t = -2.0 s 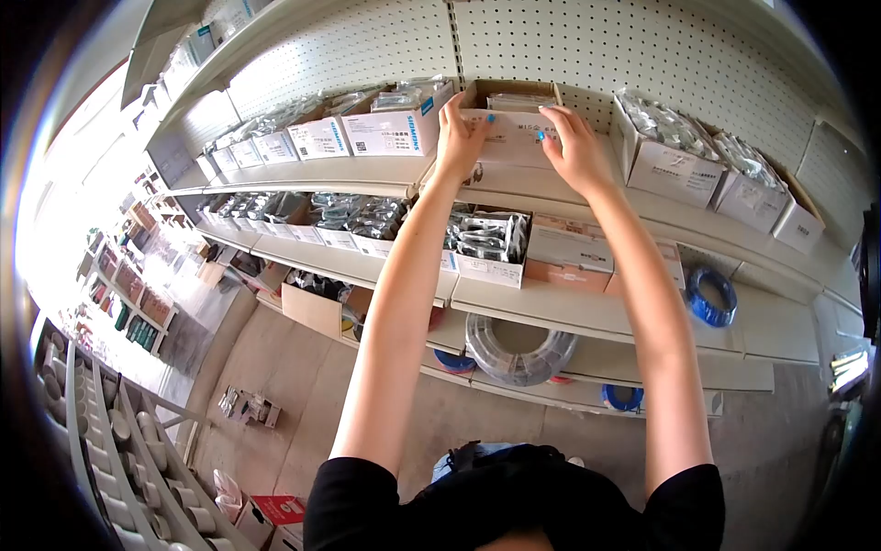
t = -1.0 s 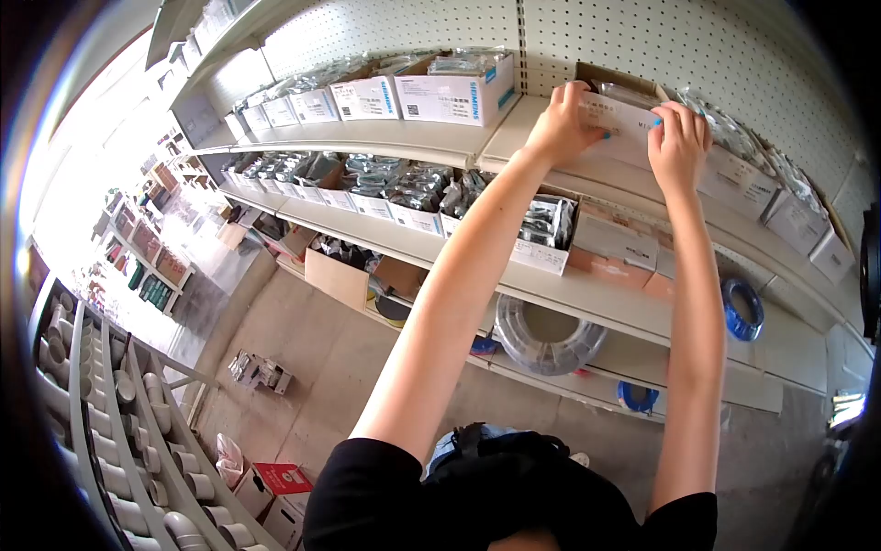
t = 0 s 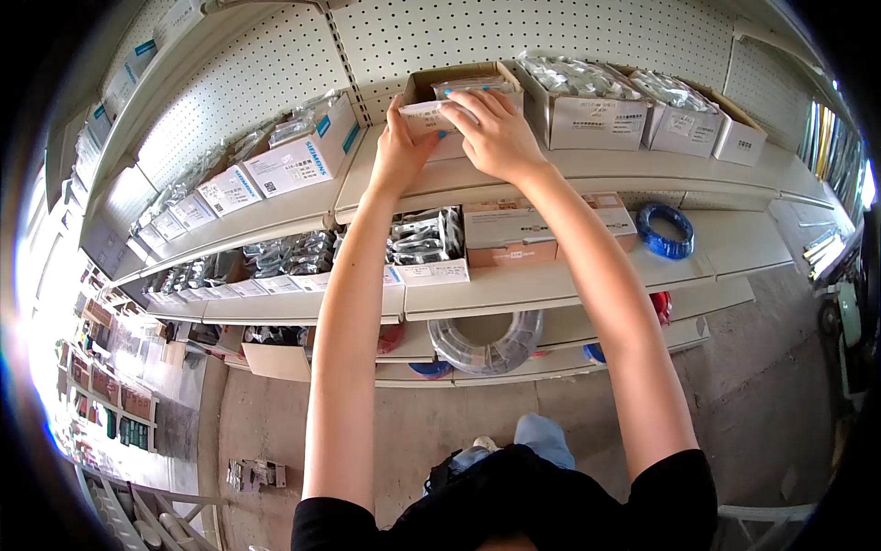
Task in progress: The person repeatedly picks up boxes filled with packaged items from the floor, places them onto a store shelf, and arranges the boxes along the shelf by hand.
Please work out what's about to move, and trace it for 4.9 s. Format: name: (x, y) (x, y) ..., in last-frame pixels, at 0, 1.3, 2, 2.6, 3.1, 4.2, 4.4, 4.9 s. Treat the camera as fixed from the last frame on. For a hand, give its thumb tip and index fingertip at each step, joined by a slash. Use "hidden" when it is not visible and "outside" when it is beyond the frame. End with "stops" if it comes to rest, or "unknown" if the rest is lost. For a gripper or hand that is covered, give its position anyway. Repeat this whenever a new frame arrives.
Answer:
white cardboard box with a few packets: (461, 110) (466, 106) (455, 111) (444, 115) stops
white Siemens box of packaged switches: (303, 149) (303, 149) (303, 149) (313, 149) (344, 140) (364, 134) (364, 134) (372, 132)
left hand: (439, 137)/(398, 99) (440, 137)/(409, 90) (387, 129)/(371, 112) (263, 159)/(254, 151) (297, 162)/(277, 145) (314, 162)/(306, 131) (313, 162)/(304, 127) (286, 155)/(272, 139)
right hand: (466, 128)/(449, 109) (481, 114)/(479, 91) (447, 107)/(434, 85) (324, 166)/(304, 134) (333, 135)/(342, 122) (336, 136)/(329, 127) (338, 135)/(332, 128) (332, 141)/(323, 129)

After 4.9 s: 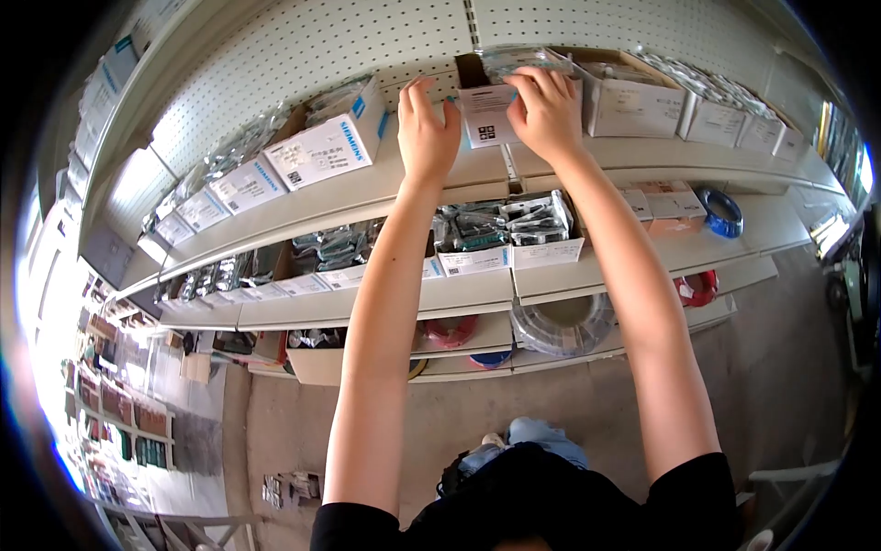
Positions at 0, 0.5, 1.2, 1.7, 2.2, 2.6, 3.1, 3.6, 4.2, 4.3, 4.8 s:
white Siemens box of packaged switches: (328, 138) (328, 138) (320, 135) (349, 129) (365, 124) (381, 118) (393, 116) stops
left hand: (447, 103)/(431, 81) (375, 107)/(356, 93) (311, 143)/(301, 133) (310, 141)/(291, 121) (318, 143)/(310, 120) (332, 149)/(320, 115) (339, 151)/(331, 114) (343, 150)/(333, 115) (330, 145)/(315, 122) (315, 150)/(306, 131) (232, 182)/(203, 169)
right hand: (518, 96)/(512, 81) (516, 102)/(505, 77) (349, 140)/(332, 116) (377, 116)/(374, 109) (366, 125)/(359, 110) (377, 120)/(377, 107) (388, 115)/(386, 103) (393, 114)/(387, 101) (359, 138)/(342, 115) (357, 140)/(336, 119) (257, 172)/(241, 157)

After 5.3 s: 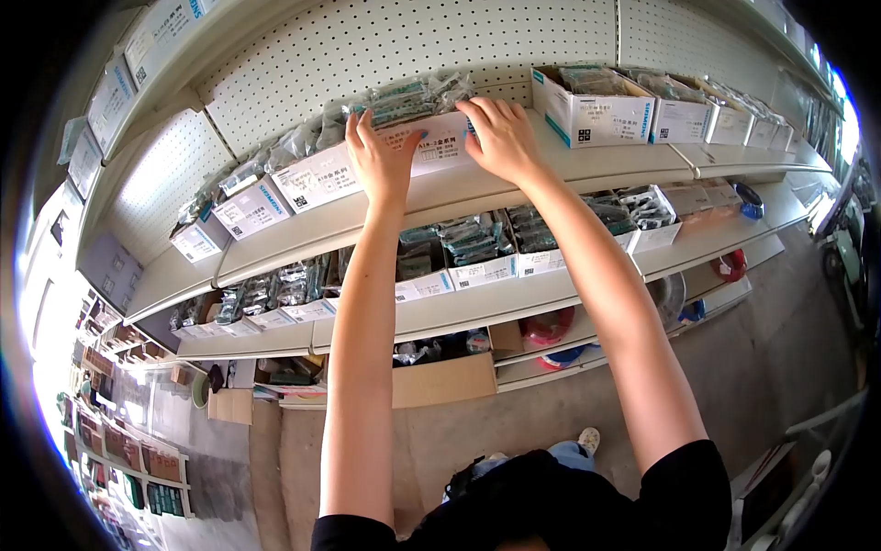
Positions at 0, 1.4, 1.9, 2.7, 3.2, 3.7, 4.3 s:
white Siemens box heaped with packets: (416, 131) (476, 117) (485, 115) (493, 115) (494, 112) stops
left hand: (420, 132)/(369, 111) (474, 135)/(440, 104) (477, 133)/(452, 101) (485, 132)/(461, 102) (485, 132)/(464, 97) (479, 130)/(455, 93) (467, 129)/(448, 90)
right hand: (472, 132)/(463, 103) (521, 111)/(523, 98) (493, 126)/(490, 101) (503, 112)/(504, 99) (506, 112)/(504, 99) (507, 109)/(505, 95) (507, 113)/(502, 92)

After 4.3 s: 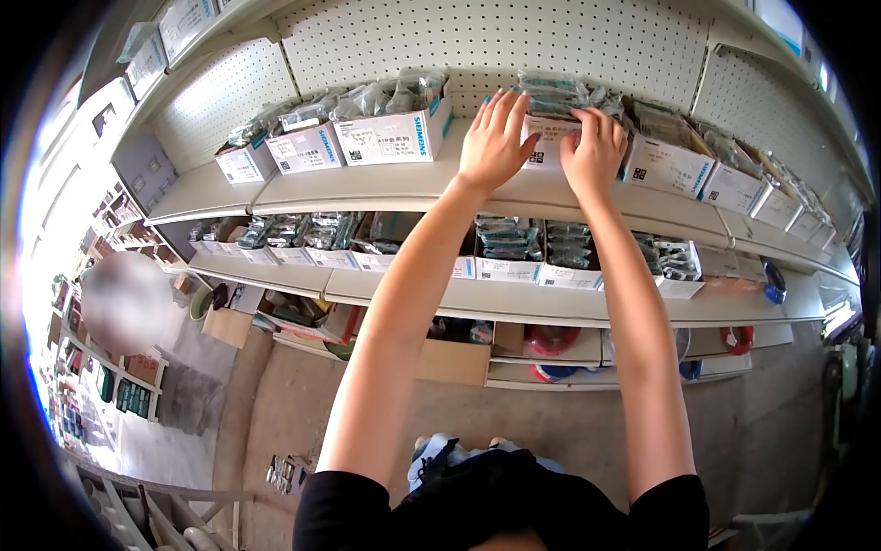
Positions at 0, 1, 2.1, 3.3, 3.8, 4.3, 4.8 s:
white Siemens box of gray bags: (392, 124) (393, 123) (439, 123) (456, 123) (453, 122) (442, 123) (442, 123)
left hand: (534, 136)/(528, 96) (389, 118)/(371, 107) (414, 135)/(396, 98) (403, 129)/(388, 99) (392, 127)/(383, 106) (289, 125)/(280, 110) (285, 129)/(279, 125)
right hand: (575, 133)/(577, 112) (410, 131)/(407, 110) (438, 122)/(441, 115) (430, 122)/(421, 114) (420, 127)/(410, 120) (340, 132)/(325, 118) (320, 136)/(317, 128)

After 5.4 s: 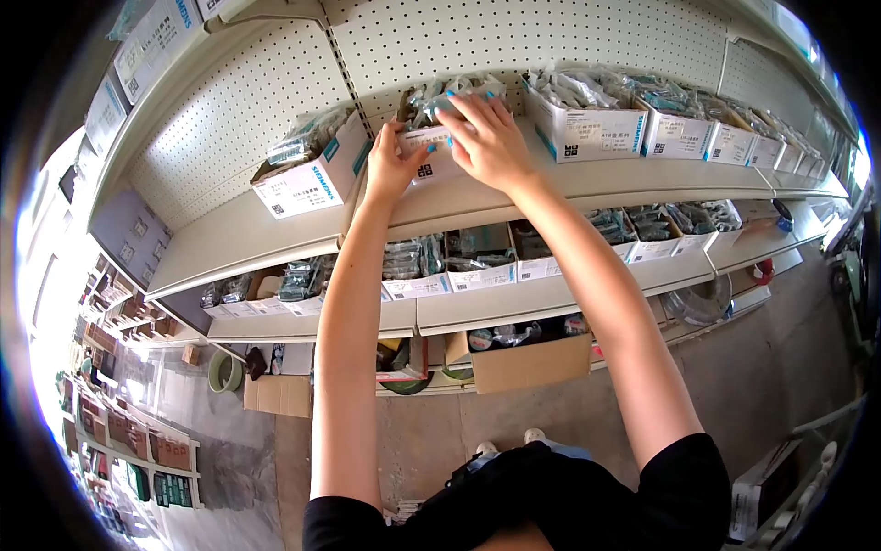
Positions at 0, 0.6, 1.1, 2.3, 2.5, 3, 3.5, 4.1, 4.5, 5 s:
white Siemens box of packaged switches: (452, 134) (481, 127) stops
white Siemens box of teal packets: (311, 171) (311, 171) (311, 171) (311, 171) (311, 171) (304, 168) (315, 163) (348, 155) (363, 151) (374, 148)
left hand: (429, 149)/(403, 128) (449, 158)/(427, 116) (446, 157)/(428, 109) (447, 157)/(430, 112) (446, 156)/(430, 114) (293, 145)/(284, 136) (275, 168)/(273, 170) (318, 158)/(308, 157) (336, 163)/(320, 153) (346, 161)/(326, 155)
right hand: (455, 138)/(444, 113) (475, 126)/(481, 121) (479, 124)/(483, 117) (479, 129)/(477, 119) (477, 129)/(477, 118) (417, 142)/(405, 136) (340, 175)/(321, 151) (360, 149)/(360, 143) (360, 159)/(358, 145) (369, 151)/(366, 141)

